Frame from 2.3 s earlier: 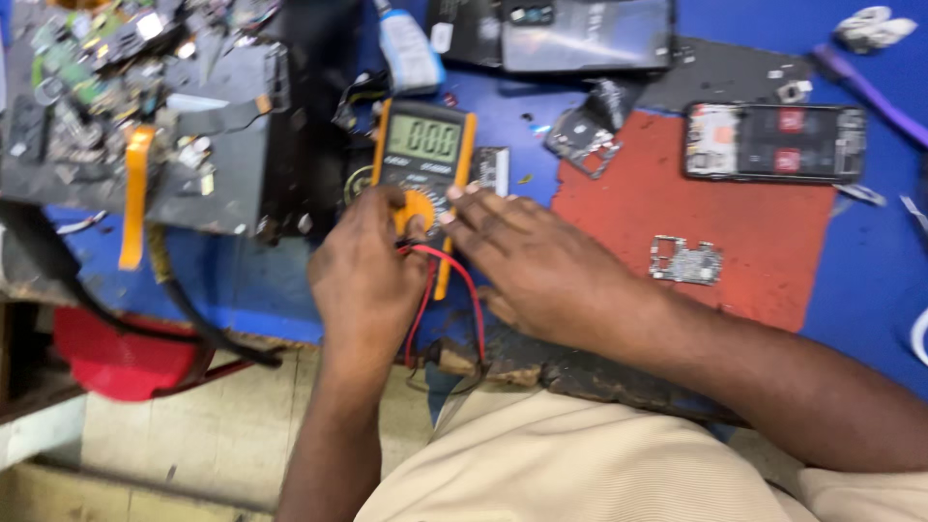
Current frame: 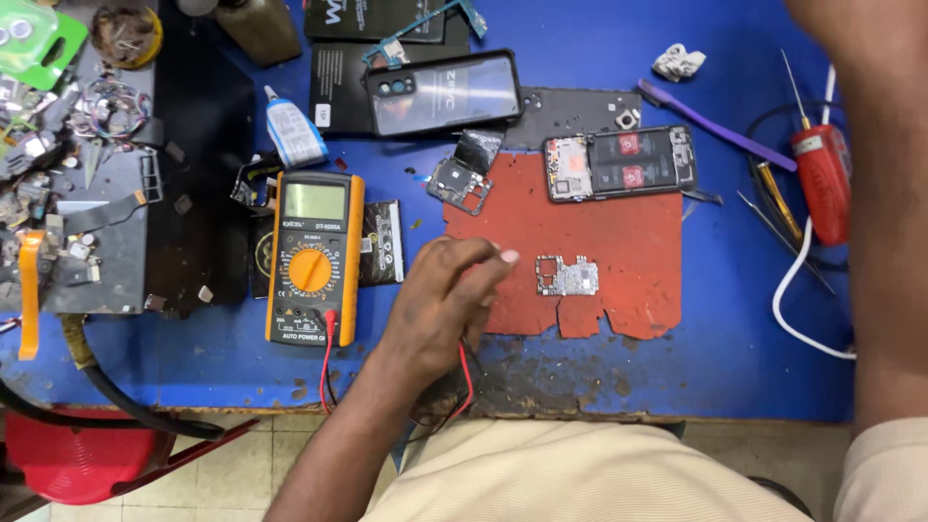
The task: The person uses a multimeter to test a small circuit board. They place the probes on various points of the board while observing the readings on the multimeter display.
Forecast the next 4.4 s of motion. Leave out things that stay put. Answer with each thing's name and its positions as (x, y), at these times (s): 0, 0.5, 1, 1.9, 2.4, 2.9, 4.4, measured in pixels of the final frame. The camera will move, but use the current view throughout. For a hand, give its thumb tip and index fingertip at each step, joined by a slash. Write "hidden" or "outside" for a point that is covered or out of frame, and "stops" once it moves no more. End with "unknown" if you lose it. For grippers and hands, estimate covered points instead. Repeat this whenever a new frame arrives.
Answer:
red multimeter probe: (464, 355) (454, 342) (457, 344) (495, 274) (535, 248) (530, 272) (519, 267)
black multimeter probe: hidden hidden hidden (679, 262) (638, 259) (611, 262) (610, 254)
small circuit board: (567, 276) (567, 276) (567, 276) (567, 276) (575, 270) (559, 244) (555, 253)
left hand: (488, 291)/(508, 254) (479, 271)/(488, 238) (498, 285)/(505, 238) (522, 270)/(532, 254) (562, 261)/(559, 241) (549, 275)/(541, 255) (539, 267)/(530, 246)

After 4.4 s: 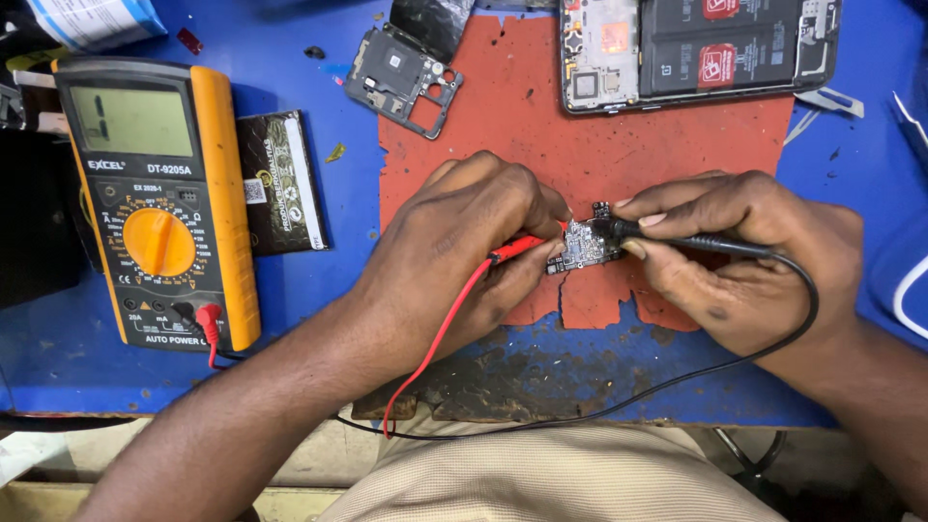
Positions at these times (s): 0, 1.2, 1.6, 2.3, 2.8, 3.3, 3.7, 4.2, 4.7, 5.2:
red multimeter probe: (516, 248) (520, 244) (521, 247) (521, 245) (520, 243) (520, 240) (506, 230) stops
small circuit board: (584, 244) (599, 252) (599, 252) (591, 253) (591, 247) (559, 256) (572, 252) stops
left hand: (552, 255)/(538, 227) (559, 258)/(539, 236) (560, 261)/(538, 239) (560, 257)/(538, 234) (558, 255)/(536, 230) (546, 252)/(531, 228) (541, 247)/(518, 219) stops

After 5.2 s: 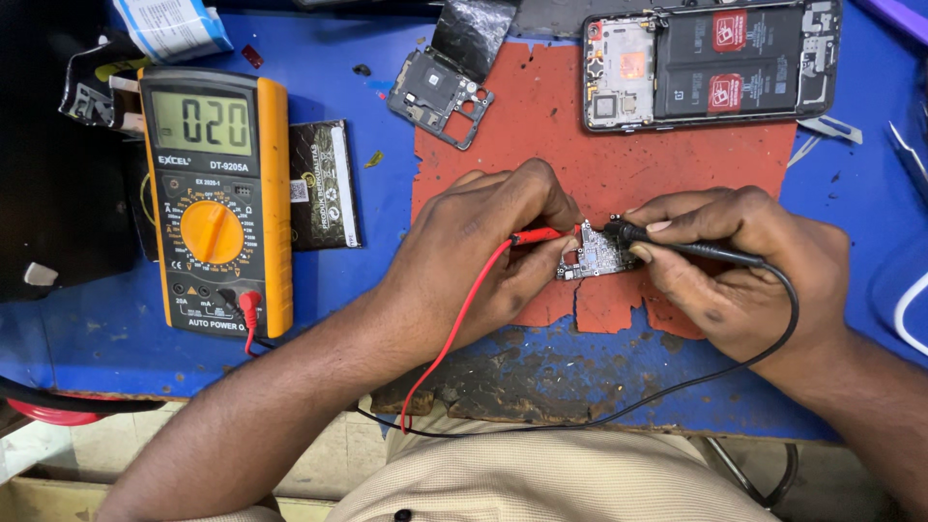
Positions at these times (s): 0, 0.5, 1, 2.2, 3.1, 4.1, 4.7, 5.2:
black multimeter probe: (690, 246) (733, 256) (727, 252) (686, 253) (690, 255) (729, 244) (710, 270) (716, 268)
right hand: (640, 244)/(685, 234) (678, 253)/(708, 239) (675, 254)/(698, 243) (639, 257)/(670, 235) (640, 252)/(680, 231) (670, 236)/(715, 219) (646, 262)/(695, 245) (650, 260)/(697, 242)

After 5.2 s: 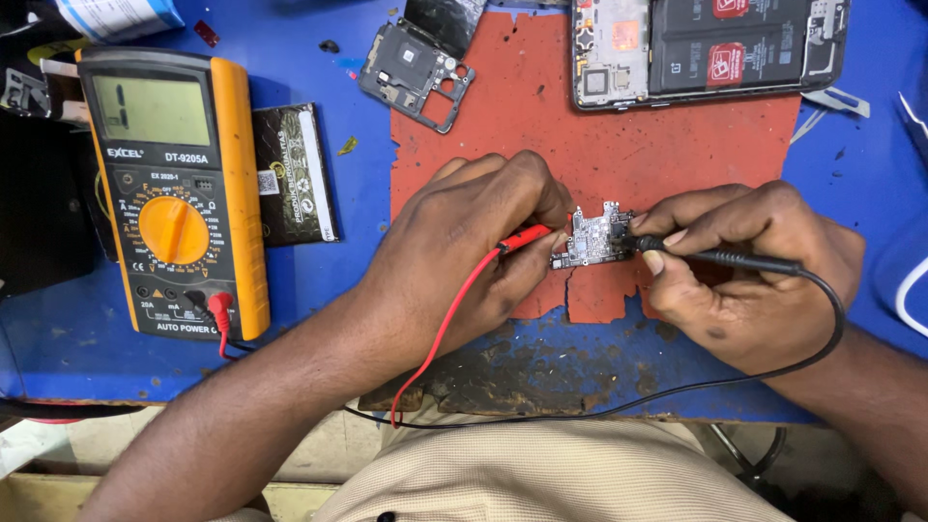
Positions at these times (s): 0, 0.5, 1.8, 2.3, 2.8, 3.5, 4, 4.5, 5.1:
red multimeter probe: (525, 238) (527, 236) (528, 226) (533, 218) (525, 228) stops
black multimeter probe: (718, 257) (718, 257) (703, 249) (701, 241) (692, 246) stops
right hand: (648, 249)/(698, 229) (645, 251)/(695, 235) (645, 248)/(681, 230) (650, 244)/(674, 234) (642, 248)/(670, 239) (645, 246)/(678, 236) (645, 242)/(677, 230) stops

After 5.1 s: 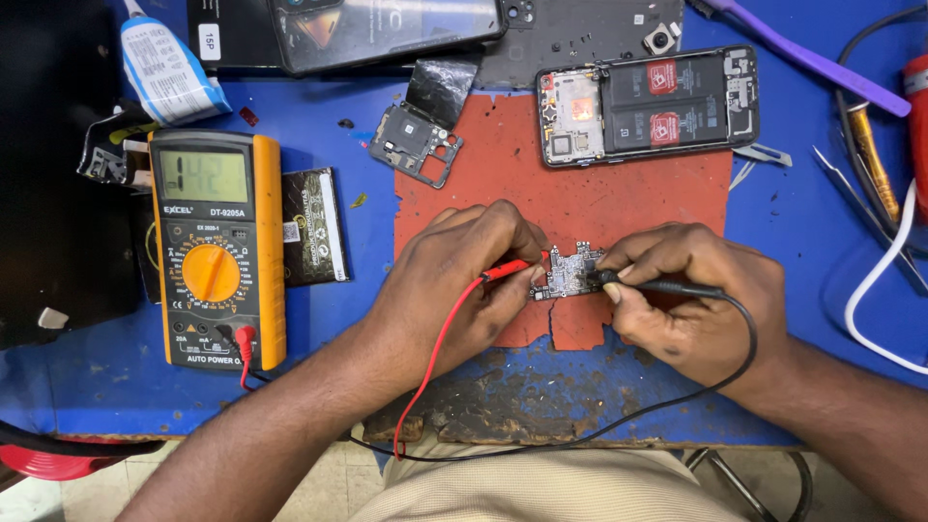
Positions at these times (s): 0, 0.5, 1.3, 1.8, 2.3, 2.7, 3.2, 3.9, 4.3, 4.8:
black multimeter probe: (658, 284) (648, 298) (646, 298) (645, 298) (648, 293) (649, 289) (646, 292) (645, 292) (643, 295) (672, 281)
right hand: (614, 285)/(640, 270) (602, 299)/(628, 283) stops

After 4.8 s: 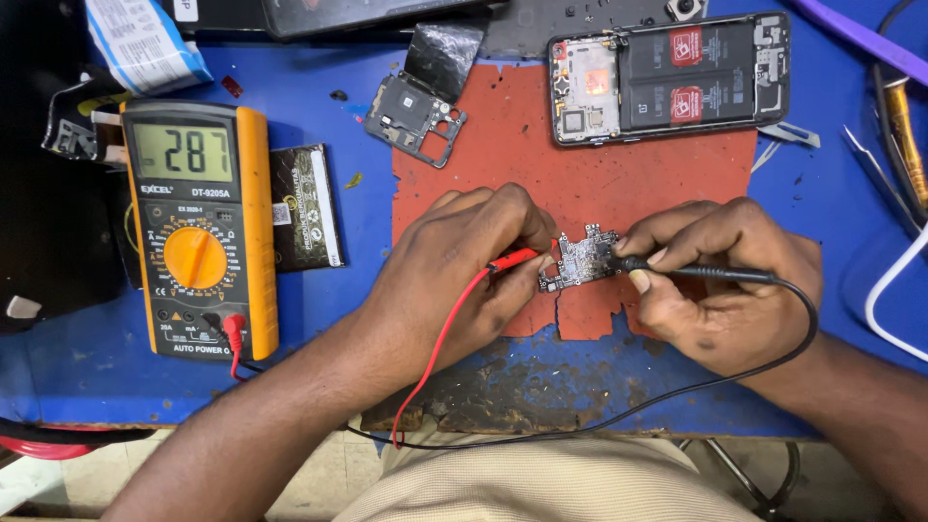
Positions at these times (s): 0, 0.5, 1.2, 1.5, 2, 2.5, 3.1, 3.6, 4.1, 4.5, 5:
right hand: (644, 271)/(675, 248) (642, 265)/(679, 248) (624, 270)/(659, 252) (618, 271)/(659, 253) (620, 273)/(658, 253) (621, 270)/(659, 254) stops

